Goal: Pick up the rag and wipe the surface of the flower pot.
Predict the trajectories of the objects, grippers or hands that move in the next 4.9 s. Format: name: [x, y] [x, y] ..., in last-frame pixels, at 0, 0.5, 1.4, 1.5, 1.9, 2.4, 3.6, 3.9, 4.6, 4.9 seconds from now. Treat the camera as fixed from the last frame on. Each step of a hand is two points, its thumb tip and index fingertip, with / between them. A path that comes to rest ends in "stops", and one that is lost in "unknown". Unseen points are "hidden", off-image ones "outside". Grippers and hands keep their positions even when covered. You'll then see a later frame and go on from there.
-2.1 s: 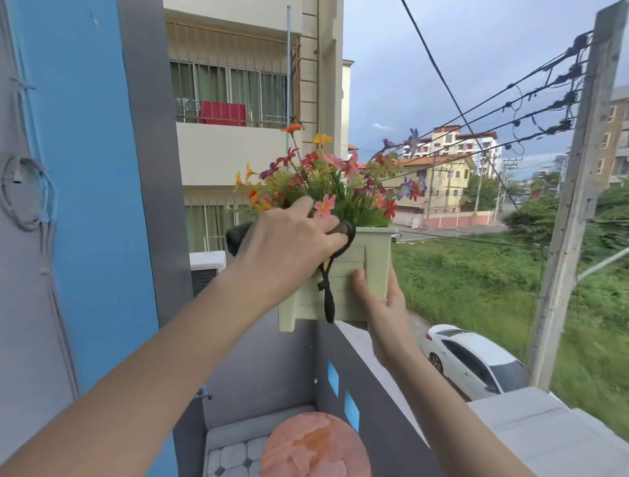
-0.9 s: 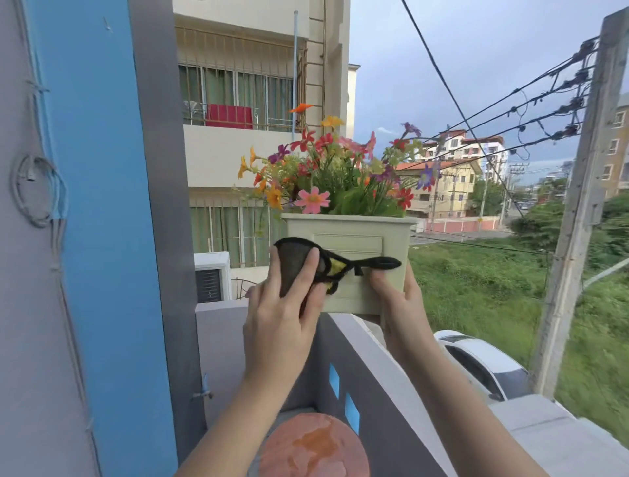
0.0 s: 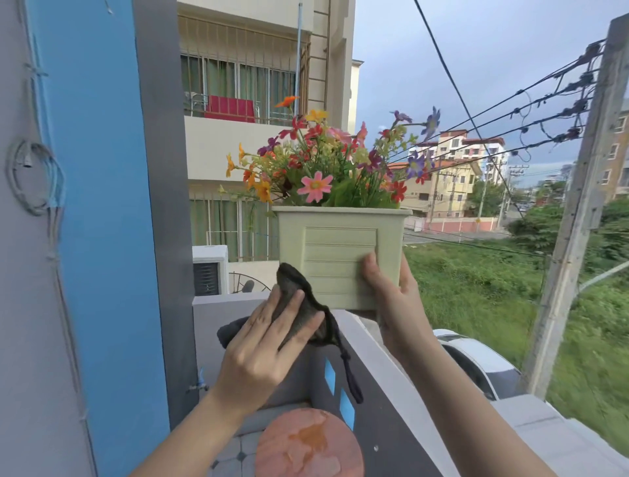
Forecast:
pale green flower pot with colorful flowers: [339, 236] [340, 236] [346, 250] [344, 258] [344, 252] [344, 261] [321, 239] [309, 234] [326, 233] [325, 241]
dark gray and yellow rag: [290, 315] [269, 272] [300, 270] [281, 263] [294, 255] [276, 252] [246, 269] [238, 270] [252, 249] [277, 274]
left hand: [276, 315]/[305, 298] [277, 256]/[298, 251] [294, 271]/[309, 252] [275, 258]/[284, 246] [289, 258]/[298, 233] [280, 247]/[285, 243] [282, 260]/[272, 268] [272, 252]/[262, 255] [253, 231]/[265, 270] [293, 280]/[307, 285]
right hand: [363, 257]/[372, 236] [372, 259]/[365, 243] [382, 275]/[367, 271] [385, 285]/[364, 276] [374, 278]/[360, 272] [376, 286]/[358, 275] [384, 255]/[357, 257] [368, 247]/[385, 227] [364, 257]/[357, 246] [369, 266]/[359, 252]

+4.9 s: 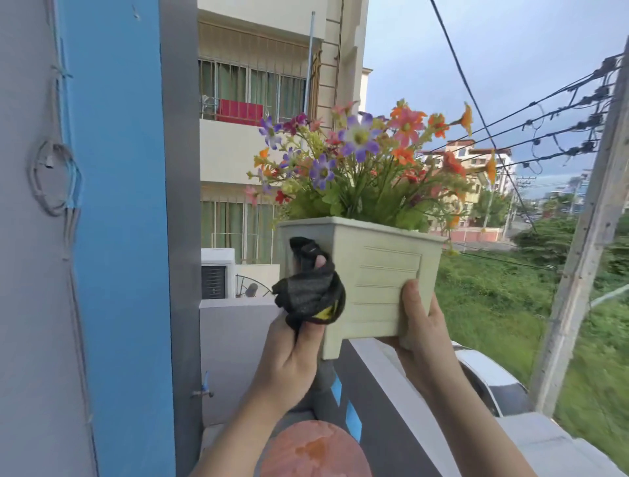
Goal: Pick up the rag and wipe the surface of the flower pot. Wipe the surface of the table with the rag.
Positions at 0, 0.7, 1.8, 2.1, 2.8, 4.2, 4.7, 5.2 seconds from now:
pale green flower pot with colorful flowers: [359, 256] [358, 303] [415, 359] [411, 380] [407, 391] stops
dark gray and yellow rag: [313, 290] [275, 313] [339, 418] [329, 428] outside [347, 460] [342, 448] [329, 446]
left hand: [329, 297]/[345, 304] [272, 285]/[289, 313] [339, 408]/[340, 417] [328, 423]/[330, 420] outside [363, 461]/[362, 448] [358, 447]/[355, 437] [344, 440]/[336, 430]
right hand: [411, 286]/[391, 267] [405, 336]/[377, 327] [425, 378]/[429, 369] [422, 396]/[425, 391] [419, 407]/[426, 401] [418, 401]/[417, 396] [419, 400]/[421, 404] [417, 400]/[421, 403]

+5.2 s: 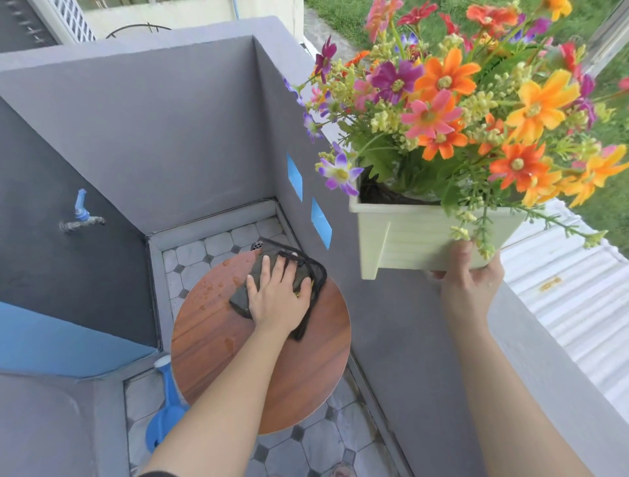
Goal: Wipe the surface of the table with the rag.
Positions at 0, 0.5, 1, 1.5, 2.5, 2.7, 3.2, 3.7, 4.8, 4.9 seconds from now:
dark gray and yellow rag: [281, 287] [222, 291] [199, 326] [166, 339] [306, 369] [290, 361] [214, 353] [214, 409] [223, 279] [204, 288]
left hand: [305, 277]/[291, 260] [241, 276]/[219, 266] [206, 323]/[180, 320] [187, 314]/[159, 332] [297, 335]/[292, 311] [332, 366]/[316, 338] [241, 337]/[225, 313] [253, 401]/[232, 387] [238, 258]/[222, 250] [212, 269]/[198, 267]

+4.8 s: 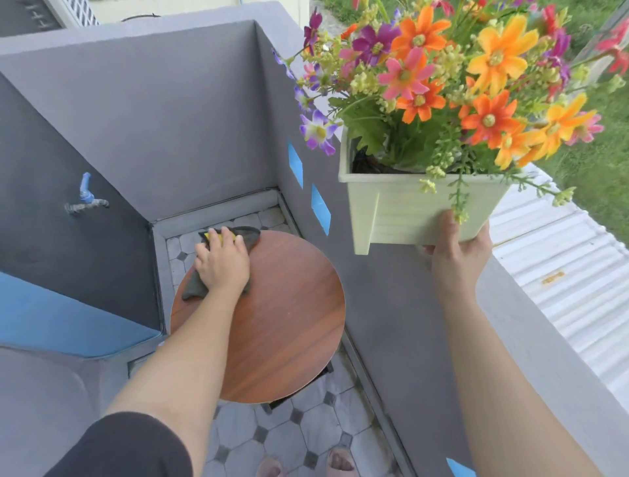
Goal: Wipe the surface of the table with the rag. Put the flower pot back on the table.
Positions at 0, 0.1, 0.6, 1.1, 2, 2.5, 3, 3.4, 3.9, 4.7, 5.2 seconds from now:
pale green flower pot with colorful flowers: [426, 185] [426, 185] [429, 184] [427, 184] [386, 171] [255, 286] [255, 306] [252, 318] [242, 313] stops
dark gray and yellow rag: [222, 258] [204, 265] [225, 359] [304, 268] [180, 316] [184, 322] [185, 320] [188, 329] [199, 385] outside outside
left hand: [237, 236]/[222, 229] [211, 247]/[199, 246] [250, 353]/[230, 343] [321, 263]/[308, 246] [169, 300]/[165, 310] [169, 307]/[167, 317] [172, 307]/[171, 316] [172, 315]/[168, 320] [191, 371]/[193, 385] [483, 461]/[460, 429] outside
right hand: [450, 209]/[452, 208] [451, 209]/[453, 209] [453, 208]/[454, 206] [452, 209]/[453, 207] [414, 204]/[416, 195] [287, 300]/[296, 278] [285, 318]/[289, 311] [290, 333]/[298, 350] [341, 376]/[343, 363] outside/[477, 473] outside

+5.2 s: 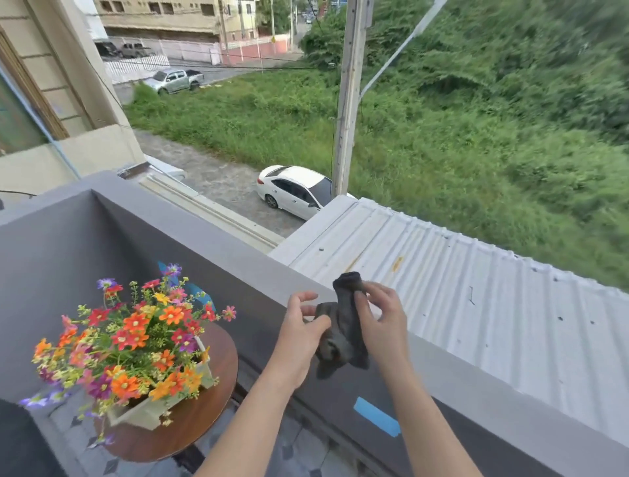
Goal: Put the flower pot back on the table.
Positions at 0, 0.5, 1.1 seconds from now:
dark gray and yellow rag: [343, 328] [377, 319] [374, 337]
left hand: [326, 318]/[319, 295] [365, 298]/[353, 294] [373, 322]/[365, 308]
right hand: [358, 291]/[351, 283] [397, 265]/[387, 270] [396, 335]/[394, 324]

